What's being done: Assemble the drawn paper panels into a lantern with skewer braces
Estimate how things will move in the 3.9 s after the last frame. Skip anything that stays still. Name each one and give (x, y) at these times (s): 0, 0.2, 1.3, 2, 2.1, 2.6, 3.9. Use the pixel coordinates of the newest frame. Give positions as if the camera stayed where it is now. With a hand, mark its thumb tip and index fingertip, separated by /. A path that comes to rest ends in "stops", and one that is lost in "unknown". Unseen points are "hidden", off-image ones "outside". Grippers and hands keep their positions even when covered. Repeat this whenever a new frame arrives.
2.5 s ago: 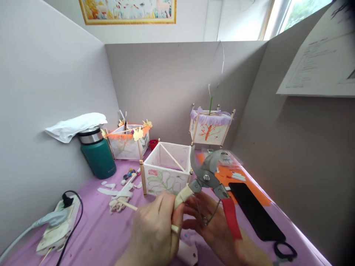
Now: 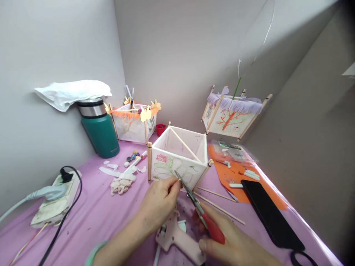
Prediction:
left hand: (178, 182)/(178, 198) (177, 183)/(180, 197) (180, 185)/(176, 198) (186, 183)/(180, 197) (183, 185)/(175, 198) (181, 184)/(172, 198) (184, 187)/(175, 197)
right hand: (202, 245)/(188, 199) (199, 245)/(186, 203) (208, 245)/(197, 223) (209, 247)/(194, 216) (210, 249)/(193, 211) (203, 244)/(194, 220) (208, 244)/(198, 224)

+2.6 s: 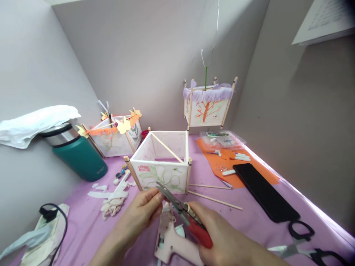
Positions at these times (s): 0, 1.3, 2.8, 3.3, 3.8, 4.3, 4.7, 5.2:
red-handled pruning shears: (183, 213) (186, 214) (186, 211) (187, 211) (189, 219) (190, 221) (193, 208) (237, 217)
wooden skewer stick: hidden hidden (164, 195) (149, 212) (153, 207) (156, 202) (159, 198) (154, 187)
left hand: (166, 191)/(160, 209) (169, 194)/(164, 206) (165, 194)/(167, 207) (160, 194)/(166, 206) (160, 203)/(164, 212) (163, 204)/(165, 216) (162, 200)/(164, 205) (156, 188)/(160, 198)
right hand: (197, 248)/(186, 224) (203, 246)/(191, 227) (206, 238)/(197, 228) (207, 240)/(191, 218) (209, 248)/(188, 220) (208, 244)/(198, 231) (206, 234)/(190, 215) (265, 252)/(231, 214)

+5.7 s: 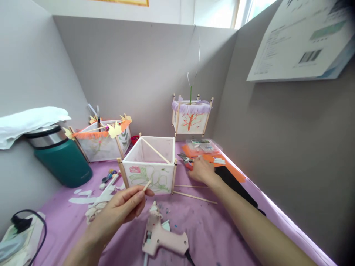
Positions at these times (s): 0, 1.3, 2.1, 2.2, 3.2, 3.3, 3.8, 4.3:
wooden skewer stick: (146, 188) (150, 129) (149, 143) (148, 143) (151, 147) stops
left hand: (147, 190)/(153, 196) (157, 119)/(161, 122) (163, 134)/(162, 134) (164, 135)/(163, 135) (163, 144)/(163, 143) stops
right hand: (187, 170)/(195, 164) (183, 158)/(185, 159) stops

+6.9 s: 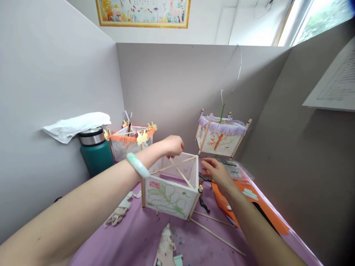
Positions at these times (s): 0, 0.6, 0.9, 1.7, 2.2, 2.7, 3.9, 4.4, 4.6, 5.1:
wooden skewer stick: (173, 166) (174, 164) (178, 164) (178, 164) (177, 163) (189, 157) (164, 137) (138, 214) (154, 238) (156, 242)
pink hot glue gun: (166, 250) (166, 250) (166, 250) (166, 250) (166, 250) (166, 250) (166, 250) (203, 254) (222, 233) (208, 221)
left hand: (180, 154)/(183, 154) (173, 163)/(175, 164) (176, 172)/(176, 172) (177, 170)/(176, 171) (178, 166)/(177, 167) (187, 160)/(184, 161) (168, 123)/(173, 129) (142, 196)/(149, 192) (161, 213)/(168, 217) (165, 216)/(171, 223)
right hand: (201, 162)/(201, 161) (198, 191)/(195, 195) (199, 192)/(195, 197) (201, 196)/(195, 194) (196, 218)/(194, 209) unknown

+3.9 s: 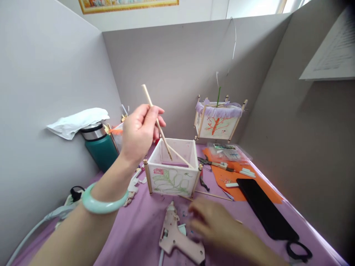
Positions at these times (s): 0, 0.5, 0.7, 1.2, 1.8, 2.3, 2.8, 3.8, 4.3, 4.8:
wooden skewer stick: (158, 123) (141, 190) (157, 209) (159, 212) (161, 210) (161, 217) (161, 217) (160, 217) (146, 218) (135, 189)
pink hot glue gun: (175, 235) (199, 221) (213, 202) (200, 194) (199, 194) (202, 196) (202, 199) (202, 197) (202, 199) (201, 226)
left hand: (158, 108)/(165, 115) (143, 176)/(149, 173) (162, 190)/(168, 194) (166, 192)/(172, 198) (167, 194)/(171, 206) (170, 195)/(175, 198) (170, 195)/(173, 204) (165, 192)/(175, 197) (147, 181)/(158, 181) (121, 166)/(126, 164)
right hand: (192, 216)/(191, 214) (196, 244)/(183, 216) (207, 220)/(190, 212) (192, 209)/(182, 217) (190, 211)/(185, 223) (194, 212)/(189, 228) (191, 217)/(187, 228) (191, 214)/(185, 220) (193, 215)/(188, 222) (203, 263)/outside

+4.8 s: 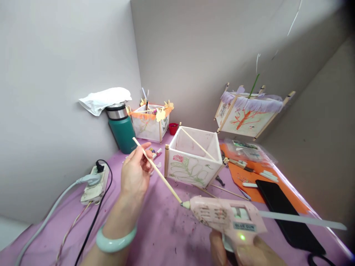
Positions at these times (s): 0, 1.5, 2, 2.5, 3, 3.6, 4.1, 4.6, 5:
wooden skewer stick: (158, 171) (157, 170) (157, 170) (157, 171) (157, 169) (156, 168) (154, 169) (168, 150) (196, 102)
pink hot glue gun: (229, 218) (225, 215) (227, 214) (227, 213) (227, 211) (225, 212) (209, 222) (183, 223) (185, 214)
left hand: (146, 146)/(150, 145) (144, 147)/(147, 150) (145, 148)/(147, 152) (145, 148)/(146, 153) (144, 148)/(144, 158) (144, 148)/(143, 159) (142, 147)/(139, 159) (170, 120)/(169, 128) (212, 76)/(207, 89)
right hand: (233, 253)/(218, 263) (225, 248)/(218, 251) (224, 247)/(216, 251) (227, 242)/(220, 250) (227, 238)/(218, 245) (220, 235)/(214, 245) (210, 246)/(213, 248) (188, 242)/(189, 225) (233, 163)/(229, 167)

